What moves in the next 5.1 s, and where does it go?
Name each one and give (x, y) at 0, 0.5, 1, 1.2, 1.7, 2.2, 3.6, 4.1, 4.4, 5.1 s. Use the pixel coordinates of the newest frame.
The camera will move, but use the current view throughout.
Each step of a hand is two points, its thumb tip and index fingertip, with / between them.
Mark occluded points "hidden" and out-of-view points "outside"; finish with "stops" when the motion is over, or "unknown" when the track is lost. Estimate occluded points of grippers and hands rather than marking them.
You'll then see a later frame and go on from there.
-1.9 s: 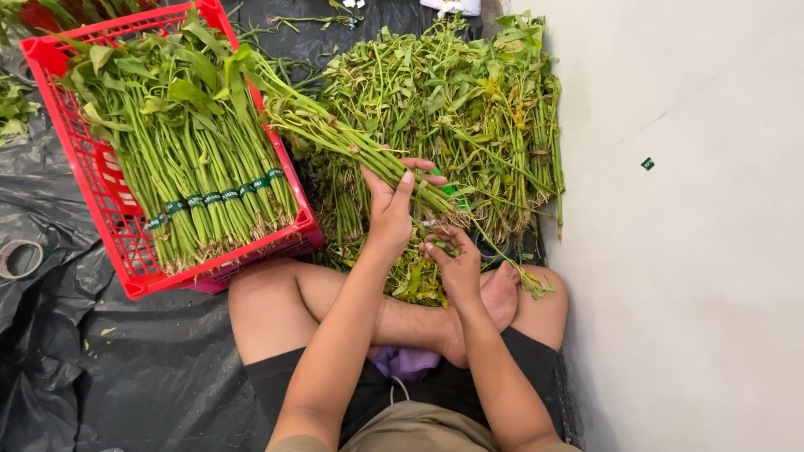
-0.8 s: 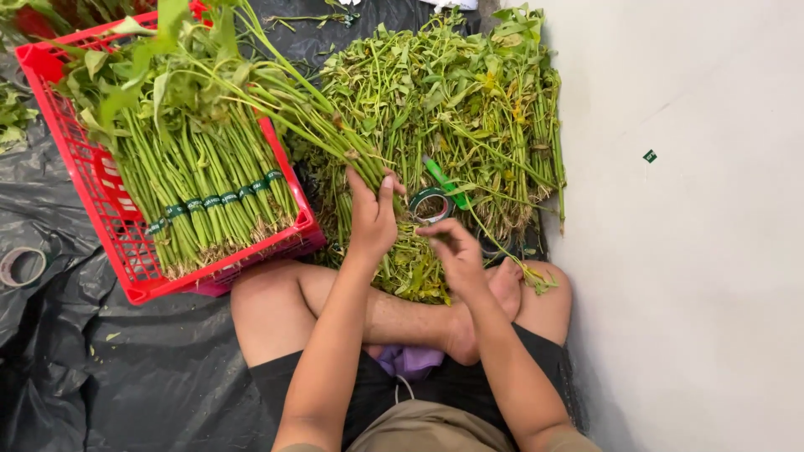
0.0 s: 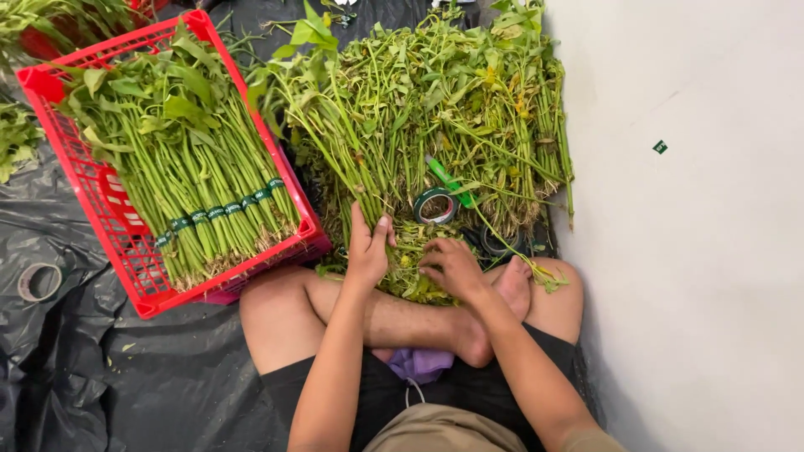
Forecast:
bunch of water spinach: (342, 148) (349, 153) (387, 165) (389, 169) (395, 172) (404, 170) (402, 172) (409, 175) (397, 174) (385, 172)
left hand: (378, 217)/(380, 197) (391, 221)/(386, 191) (426, 244)/(415, 204) (429, 251)/(418, 209) (431, 254)/(429, 217) (430, 256)/(431, 222) (419, 259)/(420, 221) (414, 261)/(415, 221) (403, 253)/(401, 217) (414, 255)/(406, 217)
right hand: (421, 267)/(423, 266) (465, 215)/(462, 209) (428, 214)/(428, 213) (425, 212)/(428, 212) (421, 210)/(431, 183) (445, 192)/(443, 191) (415, 224)/(425, 211) (432, 216)/(430, 209) (467, 204)/(466, 192) (416, 232)/(411, 221)

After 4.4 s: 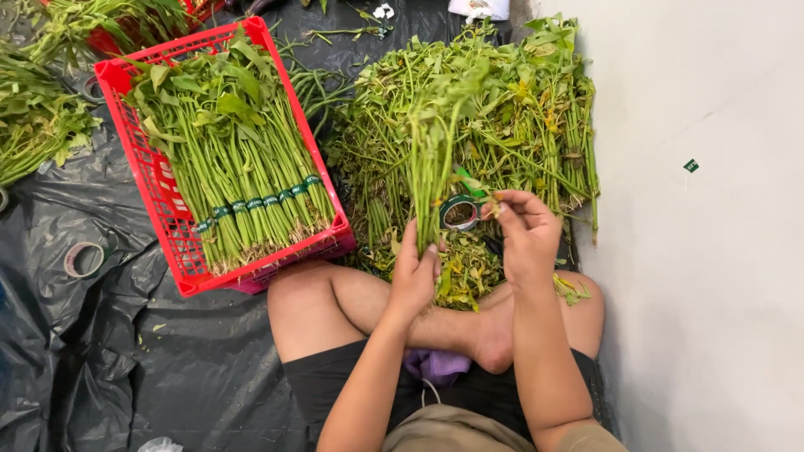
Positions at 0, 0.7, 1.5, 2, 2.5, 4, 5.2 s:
bunch of water spinach: (431, 176) (420, 173) (408, 175) (430, 176) (426, 177) (437, 173) (448, 169)
left hand: (431, 251)/(432, 216) (442, 254)/(437, 217) (429, 248)/(432, 223) (442, 256)/(450, 233) (435, 256)/(442, 236) (424, 256)/(433, 234) (437, 263)/(445, 239)
right hand: (497, 206)/(497, 195) (448, 228)/(443, 218) (453, 254)/(449, 239) (461, 210)/(460, 207) (461, 236)/(450, 219) (488, 224)/(483, 223) (459, 193)/(455, 199)

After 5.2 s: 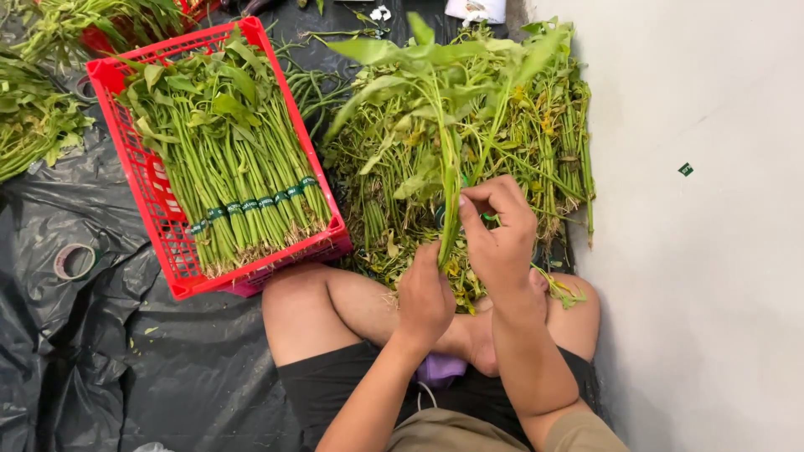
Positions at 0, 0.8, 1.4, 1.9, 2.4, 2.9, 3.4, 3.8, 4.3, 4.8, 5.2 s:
bunch of water spinach: (448, 169) (445, 182) (405, 178) (448, 169) (438, 172) (418, 171) (450, 173) (462, 172) (476, 178) (488, 190) (443, 185)
left hand: (437, 264)/(445, 240) (434, 266)/(446, 242) (419, 254)/(425, 231) (432, 258)/(439, 225) (433, 259)/(437, 224) (424, 258)/(432, 234) (440, 263)/(451, 244) (441, 269)/(453, 241) (440, 270)/(448, 241) (430, 274)/(441, 241) (421, 273)/(424, 241)
right hand: (460, 193)/(456, 199) (512, 188)/(507, 198) (466, 237)/(459, 227) (440, 226)/(448, 230) (458, 213)/(448, 228) (461, 238)/(454, 231) (476, 177)/(467, 171) (469, 165)/(475, 169) (508, 153)/(498, 161) (605, 122)/(593, 123) (715, 122)/(704, 122)

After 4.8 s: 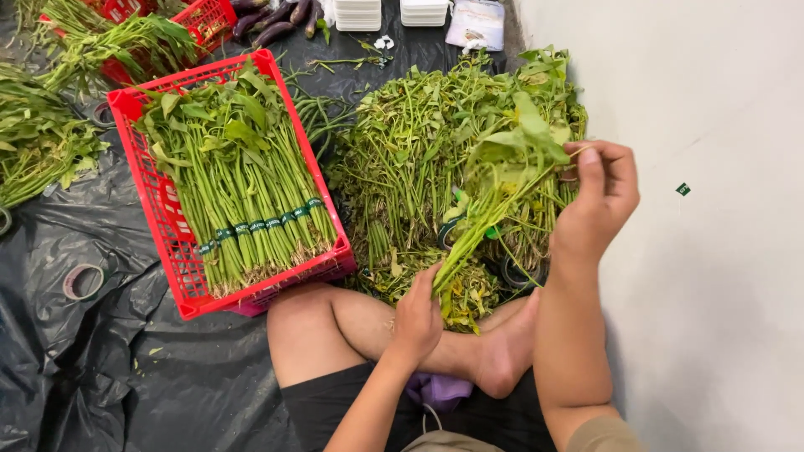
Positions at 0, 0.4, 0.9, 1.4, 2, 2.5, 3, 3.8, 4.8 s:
bunch of water spinach: (484, 211) (441, 207) (418, 197) (442, 196) (474, 206) (476, 207) (466, 208) (414, 198) (442, 203)
left hand: (430, 293)/(440, 260) (421, 292)/(424, 261) (416, 280)/(426, 256) (427, 286)/(439, 261) (434, 292)/(442, 262) (432, 294)/(442, 263) (431, 293)/(437, 264) (425, 286)/(433, 271) (444, 288)/(453, 278)
right hand: (589, 148)/(578, 149) (691, 147)/(681, 147) (456, 249)/(453, 239) (448, 225)/(447, 212) (496, 192)/(501, 174) (503, 183)/(519, 174) (512, 187)/(516, 178) (490, 217)/(472, 217) (462, 222)/(460, 207)

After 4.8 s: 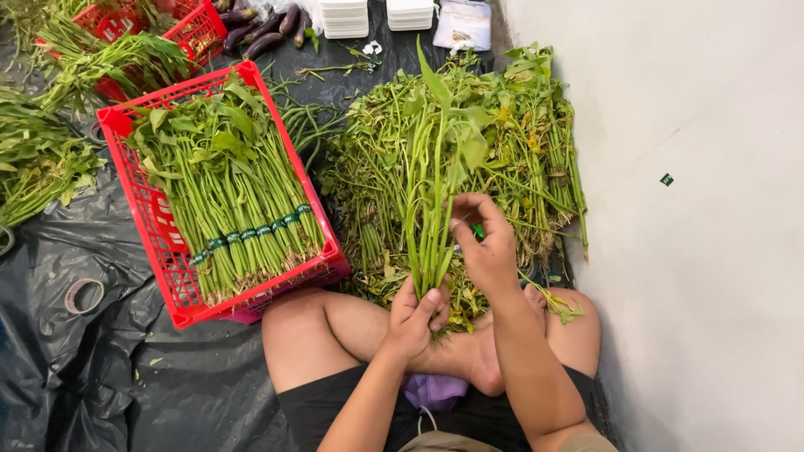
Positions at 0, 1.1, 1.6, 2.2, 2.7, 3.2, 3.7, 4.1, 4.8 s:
bunch of water spinach: (432, 203) (407, 230) (379, 236) (366, 231) (420, 203) (423, 198) (377, 203) (377, 203) (388, 197)
left hand: (437, 288)/(445, 277) (410, 311)/(423, 307) (383, 305)/(395, 300) (370, 285)/(381, 282) (455, 265)/(437, 239) (440, 239)/(441, 243) (402, 225)/(405, 224) (406, 226)/(409, 231) (417, 221)/(425, 221)
right hand: (451, 222)/(448, 207) (455, 157)/(473, 131) (471, 163)/(478, 152) (492, 163)/(495, 159) (484, 166)/(483, 162) (477, 152)/(474, 146) (435, 260)/(428, 245) (425, 259)/(413, 255) (433, 253)/(418, 271)

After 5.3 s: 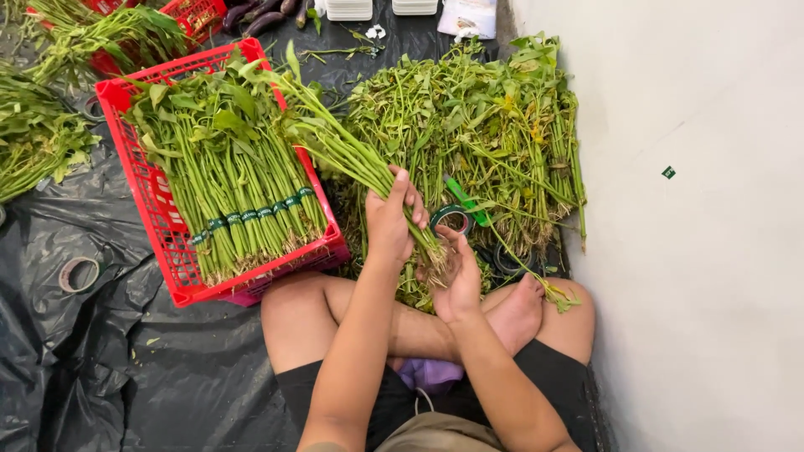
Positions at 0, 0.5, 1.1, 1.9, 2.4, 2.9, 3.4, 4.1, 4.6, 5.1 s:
bunch of water spinach: (362, 166) (375, 166) (354, 165) (351, 159) (424, 139) (489, 174) (542, 164) (541, 173) (501, 181) (458, 179)
left hand: (400, 173)/(402, 172) (434, 188)/(430, 180) (425, 188)/(419, 184) (394, 173)/(403, 179) (451, 198)/(443, 204) (456, 239)/(445, 228) (424, 228)/(439, 216) (464, 249)/(462, 228) (457, 269)/(447, 233) (447, 258)/(446, 226)
right hand: (460, 234)/(437, 229) (477, 224)/(465, 226) (441, 232)/(450, 228) (439, 256)/(440, 258) (437, 230)/(442, 198) (462, 193)/(467, 193) (523, 160)/(528, 156) (523, 174)/(507, 183) (464, 198)/(457, 221) (435, 217)/(432, 216)

